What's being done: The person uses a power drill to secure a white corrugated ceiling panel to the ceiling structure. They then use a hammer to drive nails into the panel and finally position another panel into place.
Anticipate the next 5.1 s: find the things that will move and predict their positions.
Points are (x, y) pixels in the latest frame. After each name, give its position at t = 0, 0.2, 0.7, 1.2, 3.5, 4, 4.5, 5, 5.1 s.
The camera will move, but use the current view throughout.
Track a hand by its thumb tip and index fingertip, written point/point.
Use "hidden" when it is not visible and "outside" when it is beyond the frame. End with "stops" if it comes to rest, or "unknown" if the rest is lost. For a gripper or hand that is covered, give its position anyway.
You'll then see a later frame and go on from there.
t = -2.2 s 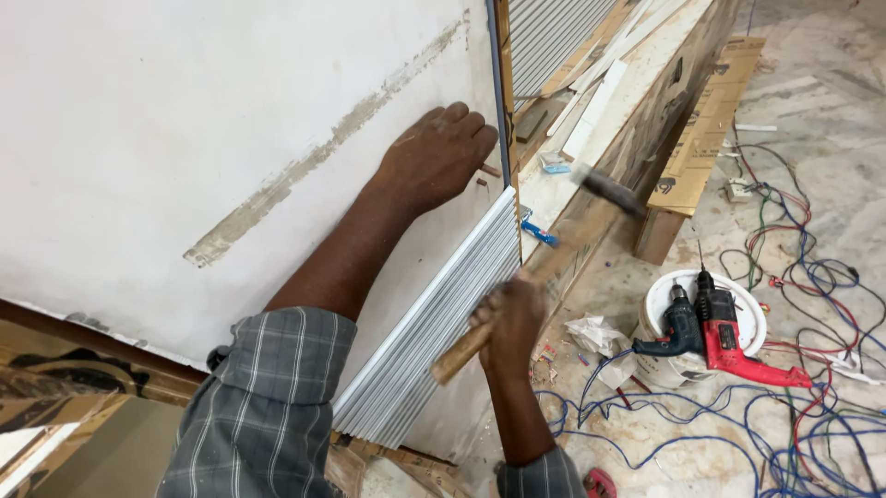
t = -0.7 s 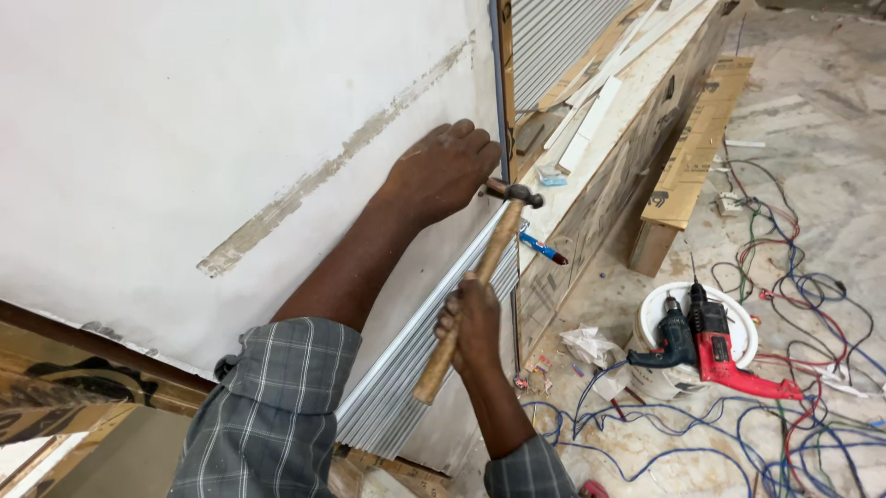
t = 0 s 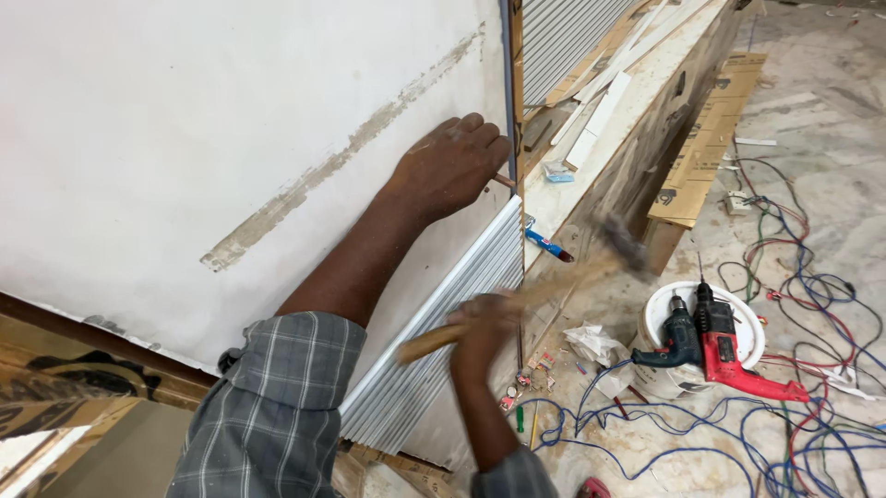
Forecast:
ball-peen hammer with wooden handle: (537, 293) (494, 270) (524, 287) (473, 283) (613, 362) (564, 367) (544, 345) (534, 323) (526, 317)
thin brown peg: (503, 180) (501, 179) (501, 179) (506, 176) hidden (440, 431) (375, 368) (353, 361) (350, 358)
left hand: (490, 165)/(490, 160) (490, 163)/(490, 160) (490, 161)/(492, 156) (499, 163)/(496, 153) (489, 447)/(476, 449) (460, 433)/(431, 434) (391, 379)/(376, 379) (362, 371)/(352, 365) (352, 362)/(357, 354)
right hand: (491, 280)/(484, 293) (480, 278)/(477, 288) (494, 283)/(486, 297) (468, 286)/(465, 291) (643, 377)/(641, 361) (596, 378)/(582, 362) (578, 356)/(574, 341) (571, 324)/(557, 307) (553, 311)/(535, 293)

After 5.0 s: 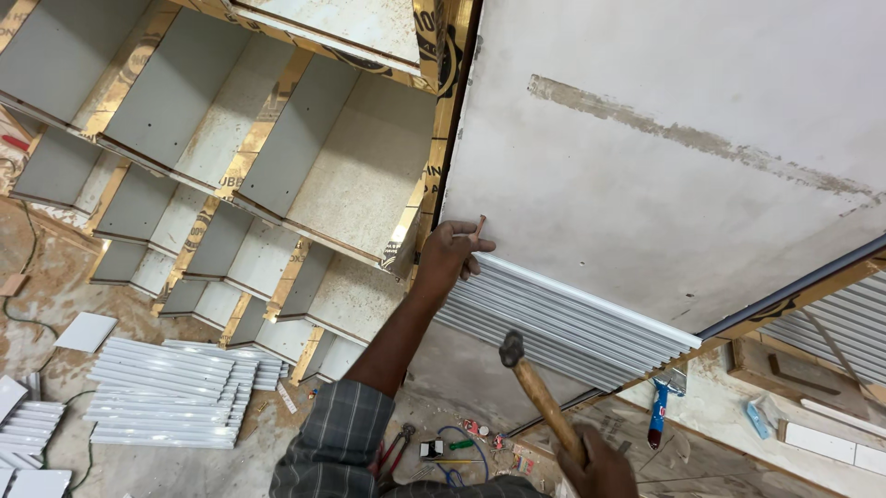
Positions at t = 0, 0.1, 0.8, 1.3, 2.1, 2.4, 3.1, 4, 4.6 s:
ball-peen hammer with wooden handle: (548, 407) (554, 387) (557, 326) (558, 372) (560, 363) (559, 359) (555, 336) (551, 338) (567, 312)
left hand: (472, 238)/(474, 231) (476, 229)/(482, 233) (478, 226)/(481, 232) (465, 267)/(464, 259) (480, 232)/(479, 236) (479, 231)/(476, 233) (479, 228)/(475, 230) (479, 227)/(475, 226) (453, 216)/(452, 225)
right hand: (558, 447)/(572, 430) (568, 416)/(582, 392) (563, 335)/(576, 321) (568, 386)/(571, 357) (568, 375)/(576, 358) (568, 371)/(577, 353) (565, 341)/(579, 331) (561, 323)/(575, 317) (572, 314)/(584, 311)

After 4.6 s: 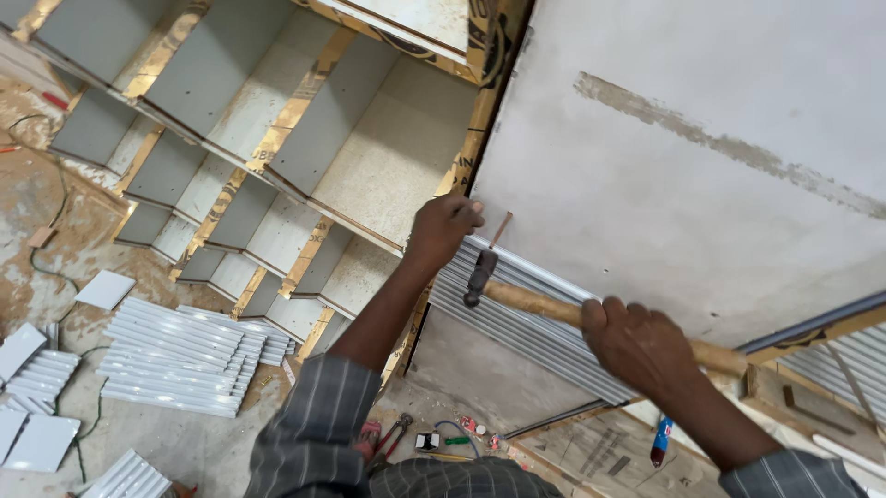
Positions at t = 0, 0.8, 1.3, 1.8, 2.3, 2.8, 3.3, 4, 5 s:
ball-peen hammer with wooden handle: (584, 318) (595, 304) (566, 330) (537, 381) (555, 356) (597, 295) (589, 301) (557, 361) (547, 377)
left hand: (476, 206)/(474, 215) (488, 375)/(497, 370) (504, 341)/(500, 322) (543, 319)/(513, 277) (557, 316)/(522, 271) (561, 319)/(522, 271) (563, 323)/(528, 277) (554, 314)/(523, 268) (554, 324)/(519, 271)
right hand: (589, 321)/(602, 319) (592, 317)/(612, 313) (574, 341)/(593, 324) (564, 360)/(574, 343) (580, 336)/(589, 322) (590, 320)/(608, 308) (584, 312)/(603, 302) (574, 344)/(584, 326) (582, 396)/(599, 376)

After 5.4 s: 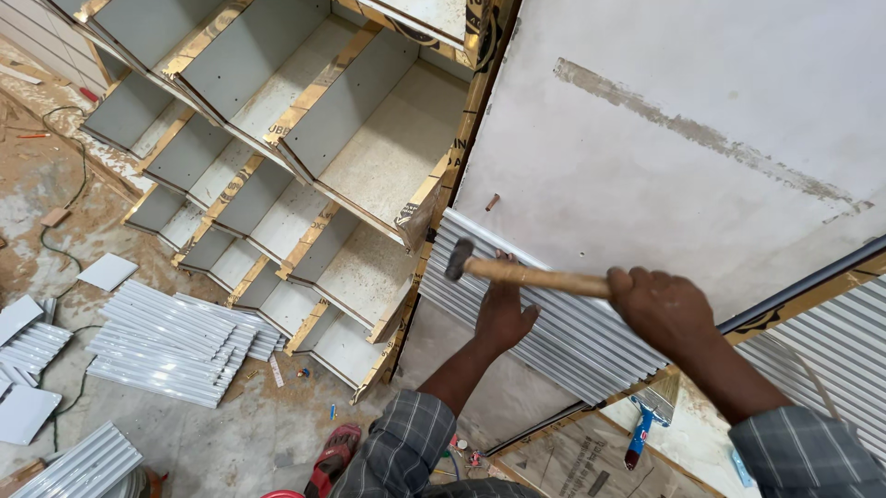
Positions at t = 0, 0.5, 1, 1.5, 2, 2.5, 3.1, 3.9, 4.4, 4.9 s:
ball-peen hammer with wooden handle: (561, 281) (562, 276) (576, 255) (572, 266) (556, 269) (527, 298) (506, 358) (602, 359) (565, 284) (505, 355)
left hand: (537, 309)/(509, 261) (541, 312)/(512, 263) (541, 313)/(512, 263) (543, 313)/(514, 263) (541, 312)/(514, 263) (538, 310)/(511, 259) (511, 288)/(496, 261) (498, 231)/(488, 228) (432, 287)/(445, 299) (465, 267)/(460, 262)
right hand: (613, 293)/(627, 287) (611, 284)/(633, 279) (623, 278)/(633, 275) (620, 280)/(640, 273) (613, 280)/(632, 282) (600, 287)/(613, 288) (563, 388)/(574, 369) (590, 367)/(584, 369) (541, 302)/(541, 302) (508, 380)/(510, 384)

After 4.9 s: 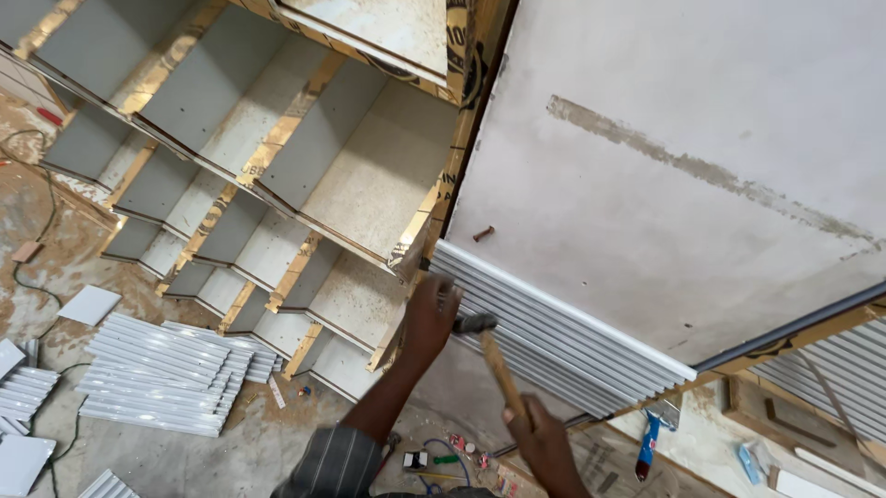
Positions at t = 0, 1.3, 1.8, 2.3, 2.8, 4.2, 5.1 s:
ball-peen hammer with wooden handle: (504, 382) (555, 371) (560, 387) (533, 380) (524, 305) outside outside
left hand: (453, 292)/(447, 285) (519, 237)/(512, 237) (482, 308)/(472, 303) (485, 218)/(472, 220) (436, 230)/(436, 226) outside outside
right hand: (509, 411)/(512, 412) (549, 376)/(539, 383) (551, 400)/(541, 402) (527, 401)/(541, 394) (519, 326)/(535, 308) outside outside

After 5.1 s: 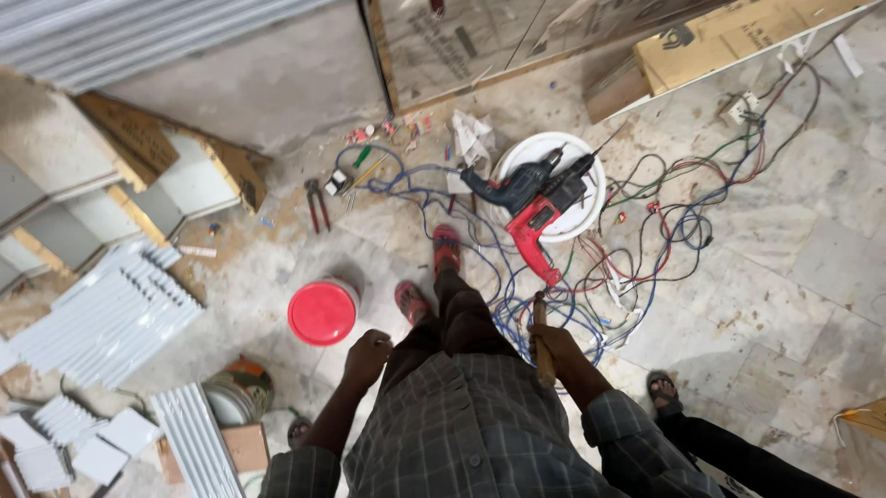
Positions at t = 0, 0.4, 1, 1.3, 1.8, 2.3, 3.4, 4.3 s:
ball-peen hammer with wooden handle: (543, 349) (558, 301) (565, 220) (547, 213) (544, 211) hidden hidden hidden
white corrugated panel: (195, 445) (195, 445) (195, 445) (195, 445) (195, 445) (195, 445) (220, 436) (42, 347)
left hand: (391, 341)/(388, 335) (383, 353)/(380, 352) (485, 338)/(481, 334) (480, 327)/(475, 326) (468, 327)/(466, 329) (351, 374)/(369, 370) (187, 407)/(156, 415) outside
right hand: (525, 326)/(526, 335) (543, 297)/(546, 306) (548, 231)/(568, 221) (536, 235)/(554, 213) (518, 250)/(522, 229) (354, 221)/(362, 194) (209, 370)/(213, 359) (120, 333)/(90, 284)

